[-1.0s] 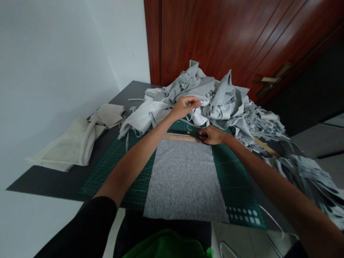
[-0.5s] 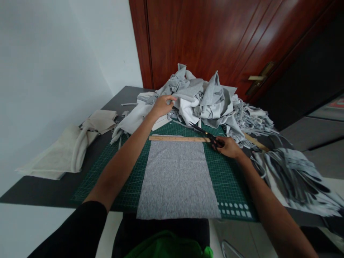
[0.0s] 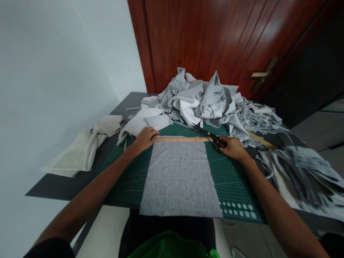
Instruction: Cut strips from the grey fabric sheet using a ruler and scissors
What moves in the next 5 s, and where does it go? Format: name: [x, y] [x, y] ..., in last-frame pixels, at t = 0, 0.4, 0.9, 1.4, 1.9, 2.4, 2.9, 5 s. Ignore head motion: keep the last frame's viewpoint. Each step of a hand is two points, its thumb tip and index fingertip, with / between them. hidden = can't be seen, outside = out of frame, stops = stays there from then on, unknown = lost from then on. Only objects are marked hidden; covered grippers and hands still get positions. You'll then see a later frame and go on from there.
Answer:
black scissors: [211, 135] [210, 135] [209, 136] [208, 138] [209, 134] [214, 130] [226, 127] [218, 130]
wooden ruler: [183, 139] [185, 140] [187, 143] [186, 143] [187, 139] [188, 135] [201, 130] [203, 130]
small heather-grey fabric square: [181, 175] [181, 175] [181, 175] [181, 175] [181, 175] [181, 175] [180, 174] [173, 164]
left hand: [159, 136]/[161, 136] [169, 140]/[172, 140] [167, 140]/[172, 139] [165, 142]/[167, 139] [164, 139]/[166, 137] [162, 137]/[164, 131] [175, 152]/[181, 147] unknown
right hand: [218, 147]/[219, 145] [215, 146]/[216, 144] [214, 145]/[214, 143] [217, 148]/[214, 143] [217, 145]/[214, 139] [219, 140]/[218, 137] [229, 137]/[230, 135] [220, 139]/[222, 135]

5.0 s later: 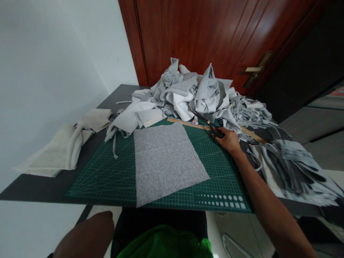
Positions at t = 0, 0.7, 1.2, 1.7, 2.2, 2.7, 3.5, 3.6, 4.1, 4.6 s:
black scissors: [211, 125] [206, 130] [200, 132] [196, 138] [200, 140] [198, 133] stops
small heather-grey fabric square: [166, 161] [168, 161] [176, 161] [178, 157] [174, 155] stops
right hand: [213, 134]/[215, 130] [210, 140]/[210, 136] [205, 143]/[205, 140] [205, 148]/[205, 145] [212, 150]/[208, 149] [211, 138]/[203, 133] [209, 136]/[203, 133] [208, 136]/[202, 132] [207, 137]/[201, 132] [227, 129]/[228, 123]

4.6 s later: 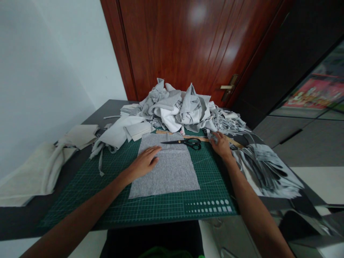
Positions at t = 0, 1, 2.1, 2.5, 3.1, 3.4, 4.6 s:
large grey fabric sheet: [213, 131] [232, 131] [188, 139] [167, 114] [156, 178] [158, 181] [166, 171]
left hand: [157, 158]/[162, 149] [157, 159]/[162, 150] [154, 130]/[156, 133] [146, 85]/[150, 88] [162, 216]/[166, 215] [162, 233]/[160, 229] [135, 143]/[135, 147]
right hand: [211, 138]/[212, 132] [258, 109]/[253, 102] [230, 107]/[221, 108] [231, 120]/[228, 116] [172, 215]/[173, 208] [181, 199]/[187, 201] [218, 182]/[219, 191]

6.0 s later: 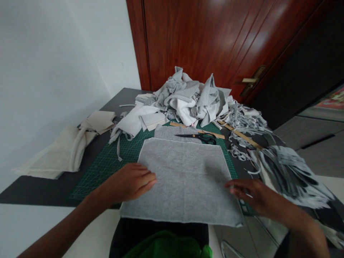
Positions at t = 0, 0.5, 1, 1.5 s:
left hand: [152, 178]/[149, 182] [151, 140]/[153, 139] [151, 136]/[153, 136] [151, 135]/[152, 135]
right hand: [229, 189]/[223, 188] [210, 137]/[206, 135] [208, 141]/[203, 137] [211, 138]/[206, 135]

